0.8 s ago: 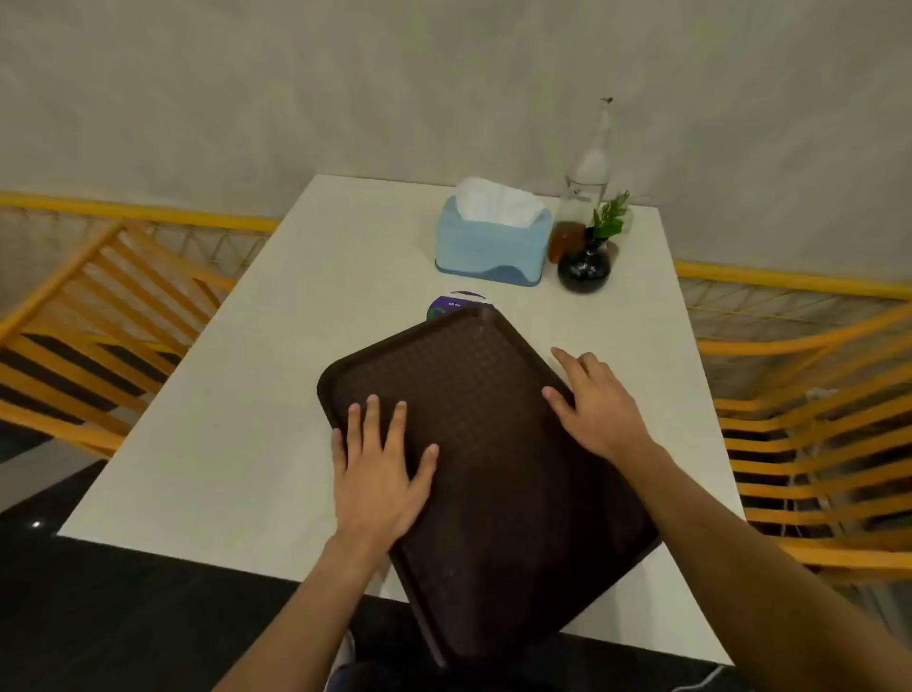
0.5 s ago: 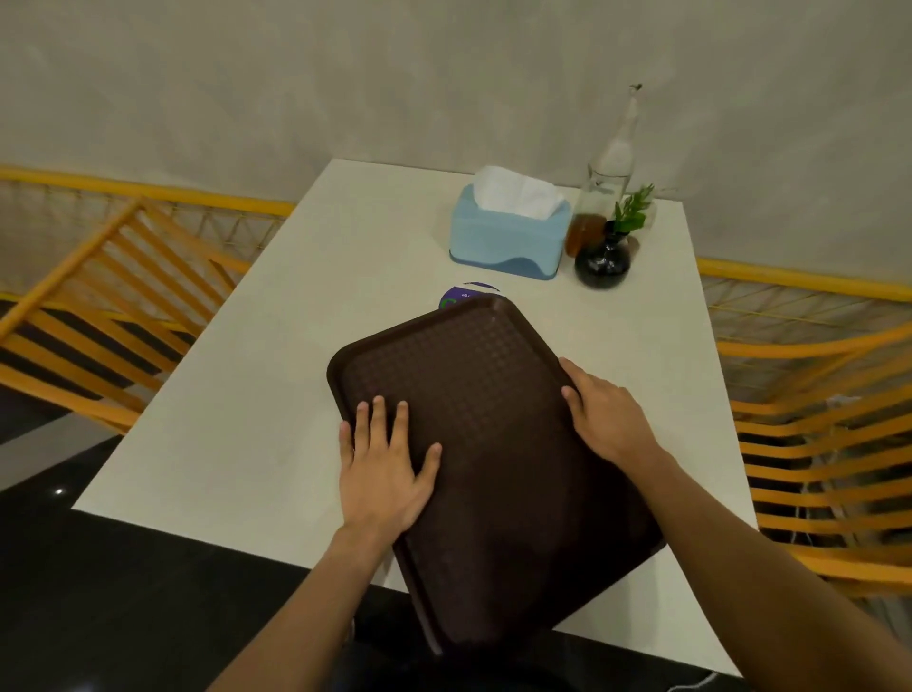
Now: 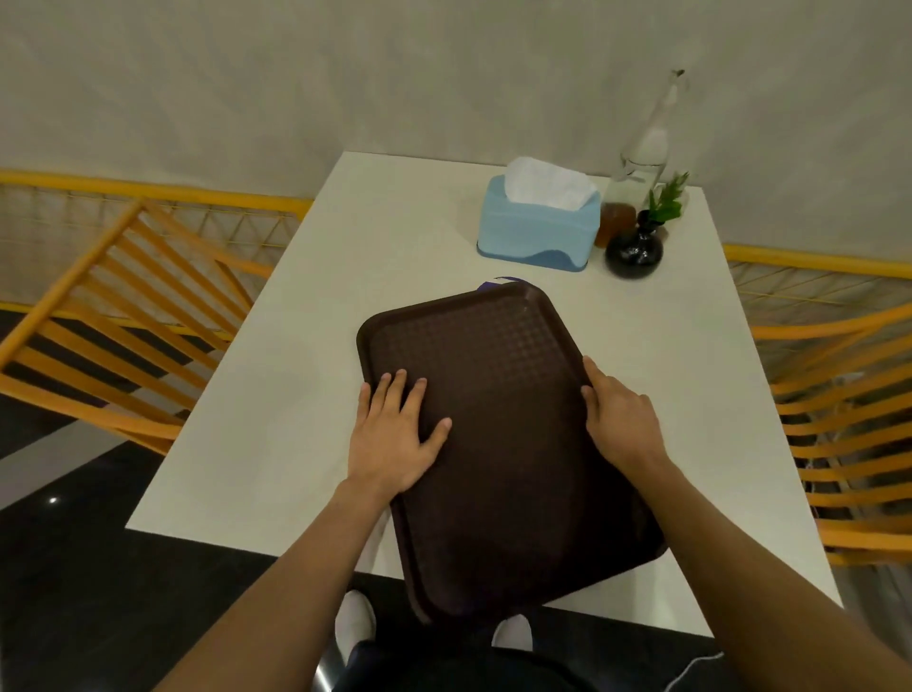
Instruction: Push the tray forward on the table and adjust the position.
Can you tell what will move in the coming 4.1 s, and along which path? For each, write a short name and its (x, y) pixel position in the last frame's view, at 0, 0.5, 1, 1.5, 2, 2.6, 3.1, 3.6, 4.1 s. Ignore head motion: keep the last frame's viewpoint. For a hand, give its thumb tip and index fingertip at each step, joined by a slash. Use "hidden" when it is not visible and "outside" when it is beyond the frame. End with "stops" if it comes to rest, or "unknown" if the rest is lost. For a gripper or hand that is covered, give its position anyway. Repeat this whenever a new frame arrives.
dark brown plastic tray: (493, 428) (430, 402) (370, 400) (355, 354) (346, 349) (351, 342) stops
left hand: (446, 415)/(418, 377) (323, 410)/(309, 366) (257, 393)/(260, 353) (250, 350)/(249, 316) (253, 351)/(239, 308) (260, 347)/(246, 305) (269, 342)/(253, 302) stops
right hand: (589, 385)/(593, 355) (511, 405)/(537, 377) (449, 432)/(491, 402) (416, 374)/(448, 338) (404, 371)/(450, 339) (405, 367)/(454, 336) (406, 359)/(454, 331) stops

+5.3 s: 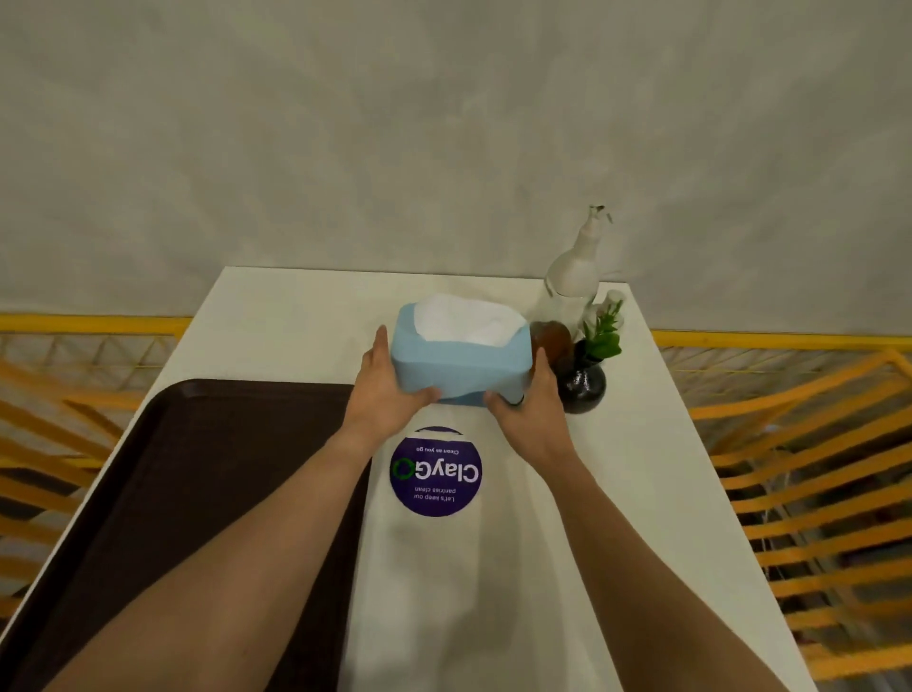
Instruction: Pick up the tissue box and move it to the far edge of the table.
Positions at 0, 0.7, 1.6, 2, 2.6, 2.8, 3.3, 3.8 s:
light blue tissue box: (462, 354) (460, 348) (238, 322) (218, 284) (245, 280) (250, 276) (259, 265) (260, 266)
left hand: (443, 391)/(382, 328) (443, 384)/(400, 332) (209, 360)/(160, 292) (189, 314)/(146, 256) (214, 307)/(187, 262) (219, 304)/(191, 259) (229, 296)/(199, 247) (231, 297)/(201, 248)
right hand: (485, 392)/(536, 349) (486, 392)/(518, 355) (273, 365)/(316, 323) (251, 320)/(290, 282) (271, 307)/(306, 279) (277, 302)/(311, 276) (277, 293)/(312, 270) (280, 290)/(313, 268)

